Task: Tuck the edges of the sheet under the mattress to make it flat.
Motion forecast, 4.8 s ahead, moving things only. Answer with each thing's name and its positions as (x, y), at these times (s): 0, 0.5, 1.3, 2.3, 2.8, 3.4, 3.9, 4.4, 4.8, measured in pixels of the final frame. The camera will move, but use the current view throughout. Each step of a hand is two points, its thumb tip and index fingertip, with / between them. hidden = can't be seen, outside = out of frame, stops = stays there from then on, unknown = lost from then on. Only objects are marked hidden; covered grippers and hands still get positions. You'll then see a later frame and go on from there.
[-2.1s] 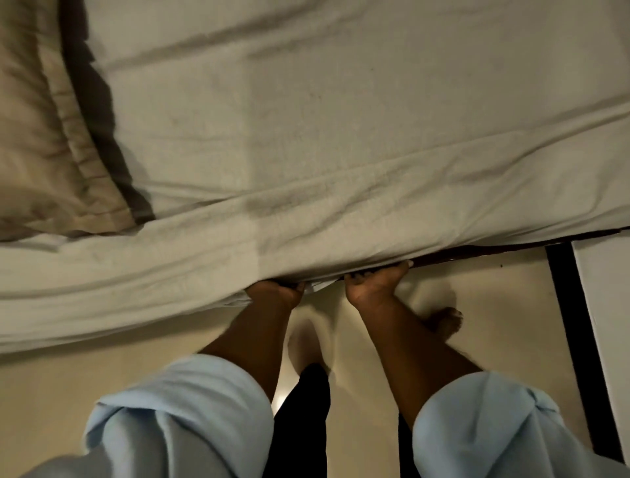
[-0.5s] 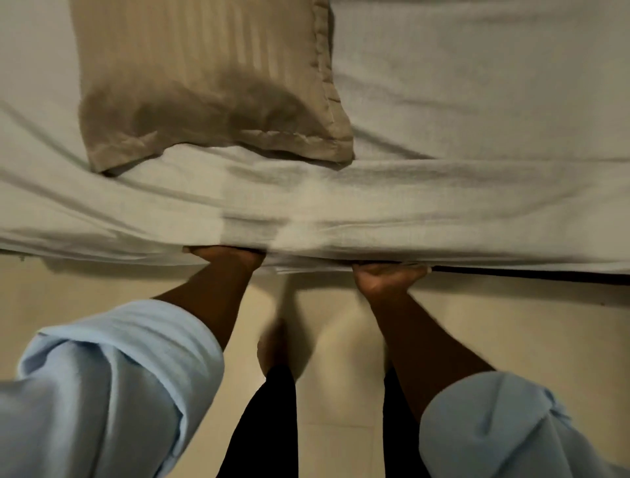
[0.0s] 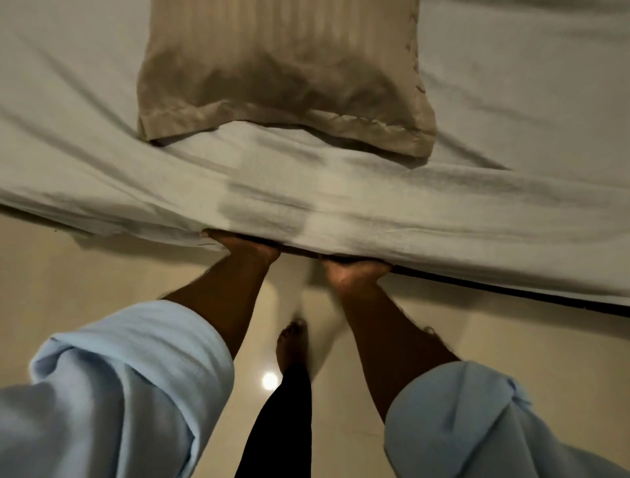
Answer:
off-white bed sheet: hidden (350, 193) (164, 166) (74, 84) (103, 92) (108, 66) (80, 75) (48, 72) (35, 53)

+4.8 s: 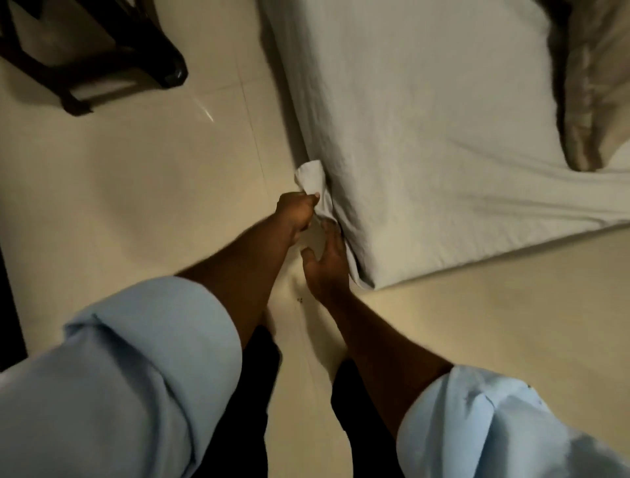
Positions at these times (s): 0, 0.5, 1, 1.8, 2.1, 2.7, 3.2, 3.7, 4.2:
off-white bed sheet: (438, 128) (424, 127) (413, 114) (429, 87) (425, 82) (416, 89) (418, 72) (405, 30) outside
left hand: (319, 195)/(319, 202) (318, 192)/(322, 194) (332, 191)/(334, 193) (342, 144)/(360, 163) (337, 119)/(362, 155) (327, 95)/(355, 124) (316, 75)/(335, 118) (277, 2)/(303, 56) outside
right hand: (305, 250)/(323, 224) (298, 221)/(327, 219) (335, 221)/(335, 208) (352, 241)/(352, 215) (362, 235)/(373, 213) (365, 243)/(376, 222) (348, 232)/(341, 210) (317, 149)/(309, 119) (303, 70)/(289, 35)

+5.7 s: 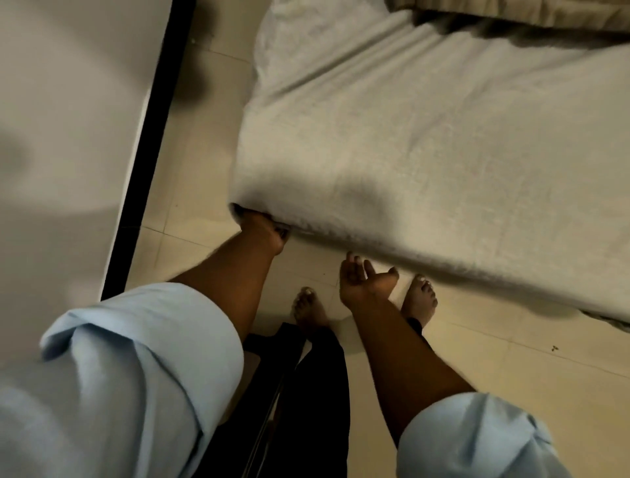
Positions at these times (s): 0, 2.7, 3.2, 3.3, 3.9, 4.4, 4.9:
off-white bed sheet: (433, 148) (420, 68) (451, 85) (448, 91) (438, 104) (505, 70) outside
left hand: (249, 199)/(274, 202) (229, 69)/(242, 94) outside/(284, 34) outside/(287, 34) (286, 10)/(288, 31) outside outside
right hand: (387, 265)/(358, 258) (262, 72)/(241, 66) (283, 62)/(255, 69) (280, 66)/(256, 69) (295, 83)/(281, 75) outside outside

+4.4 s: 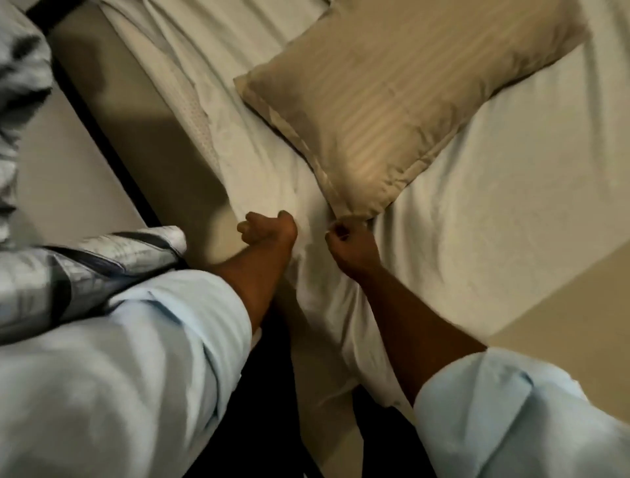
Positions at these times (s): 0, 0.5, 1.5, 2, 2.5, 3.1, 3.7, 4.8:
off-white bed sheet: (453, 217) (211, 18) outside outside outside outside outside outside
left hand: (282, 215)/(259, 220) (219, 128)/(206, 112) unknown
right hand: (328, 232)/(328, 234) (248, 157)/(250, 137) (225, 115)/(240, 113) (233, 111)/(252, 120) (233, 75)/(231, 80) outside outside outside

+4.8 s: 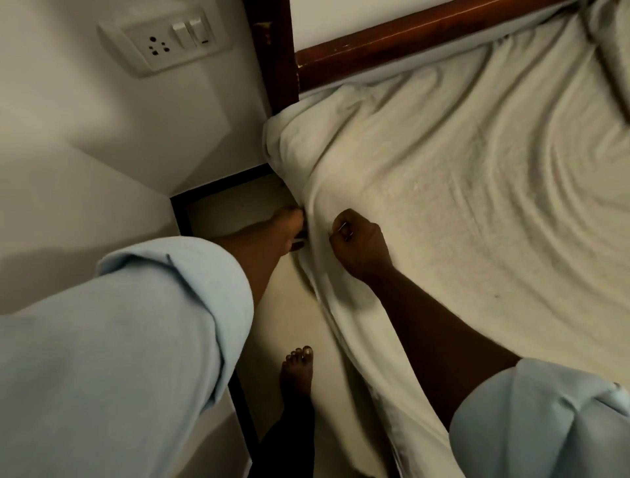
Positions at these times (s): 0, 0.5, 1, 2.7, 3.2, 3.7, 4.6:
off-white bed sheet: (472, 207) (444, 192) (442, 182) hidden (454, 191) (450, 195) (462, 254)
left hand: (306, 208)/(310, 214) (260, 185)/(250, 190) (258, 184)/(257, 186) unknown
right hand: (336, 233)/(337, 232) (326, 204)/(327, 198) (328, 187)/(328, 177) unknown

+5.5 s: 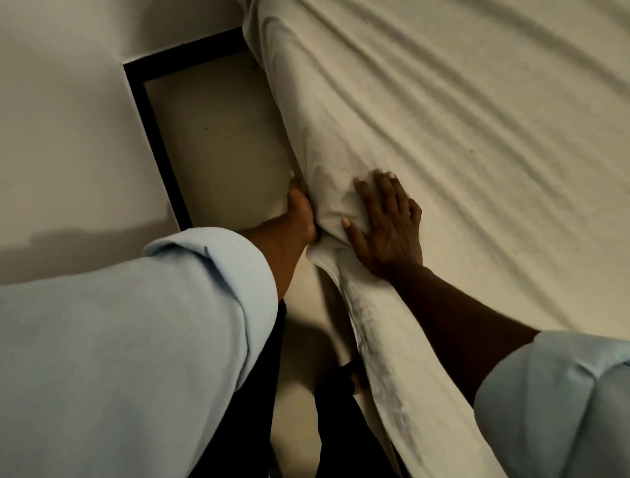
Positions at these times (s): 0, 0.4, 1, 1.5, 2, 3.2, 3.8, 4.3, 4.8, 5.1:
off-white bed sheet: (463, 168) (473, 182) (499, 241) (510, 274) (515, 314) (510, 403) (470, 476) outside outside outside
left hand: (303, 168)/(327, 187) (323, 224)/(334, 236) (338, 316)/(339, 318) (332, 331)/(331, 332) (391, 429)/(387, 421) outside outside outside outside outside
right hand: (349, 219)/(364, 179) (357, 230)/(368, 190) (384, 293)/(396, 258) (398, 318)/(414, 283) (428, 360)/(445, 326) outside/(482, 469) outside outside outside outside

